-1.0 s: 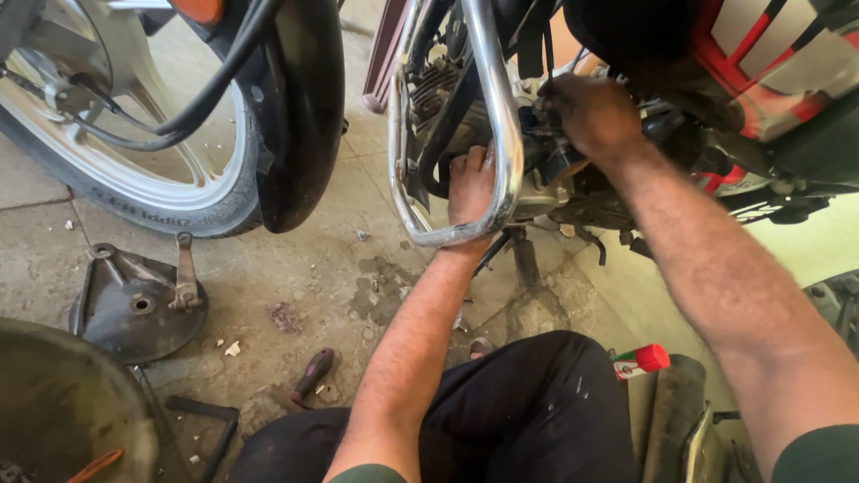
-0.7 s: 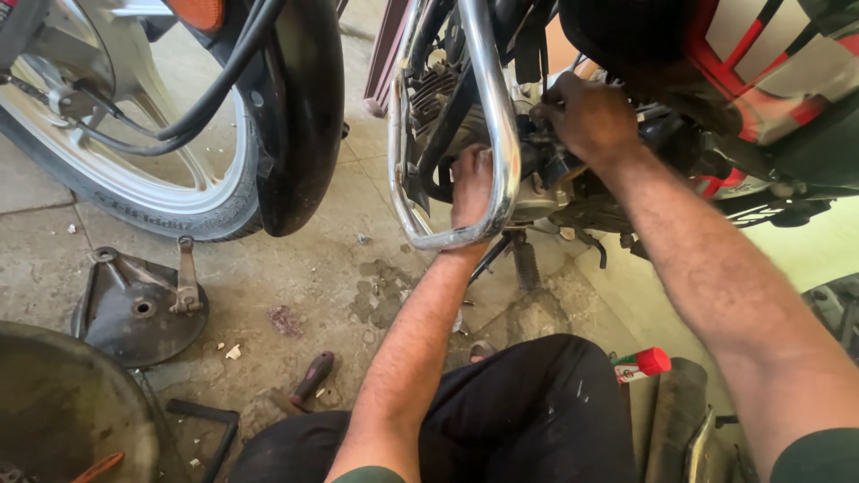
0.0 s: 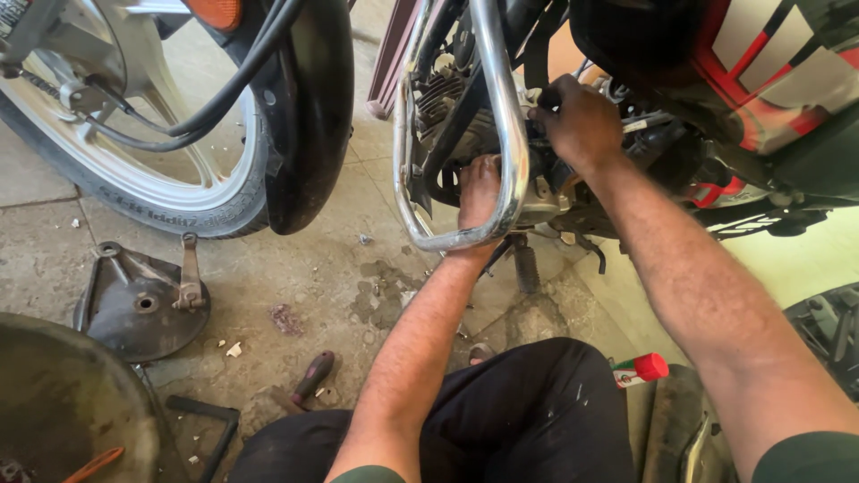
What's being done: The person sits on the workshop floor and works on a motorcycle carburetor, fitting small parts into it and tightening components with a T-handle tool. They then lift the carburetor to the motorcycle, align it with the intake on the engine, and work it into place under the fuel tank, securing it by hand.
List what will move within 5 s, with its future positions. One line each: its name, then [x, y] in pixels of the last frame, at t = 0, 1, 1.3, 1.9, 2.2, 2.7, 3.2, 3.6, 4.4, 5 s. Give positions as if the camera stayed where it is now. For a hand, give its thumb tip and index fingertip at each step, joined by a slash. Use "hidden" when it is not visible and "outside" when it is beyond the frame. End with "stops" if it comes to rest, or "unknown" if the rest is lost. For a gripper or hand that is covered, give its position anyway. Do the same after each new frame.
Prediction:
left hand: [510, 180]/[501, 156] [506, 180]/[501, 157] [507, 179]/[502, 154] [508, 180]/[499, 154] [506, 180]/[502, 156] [505, 181]/[499, 157] [505, 181]/[499, 157] [503, 181]/[498, 159] [513, 194]/[503, 161] [513, 198]/[501, 159]
right hand: [530, 111]/[553, 95] [560, 126]/[551, 104] [543, 113]/[551, 94] [533, 120]/[557, 105] [539, 126]/[539, 100] [534, 125]/[542, 98] [535, 126]/[542, 106] [536, 125]/[549, 109] [536, 128]/[547, 110] [532, 133]/[549, 121]

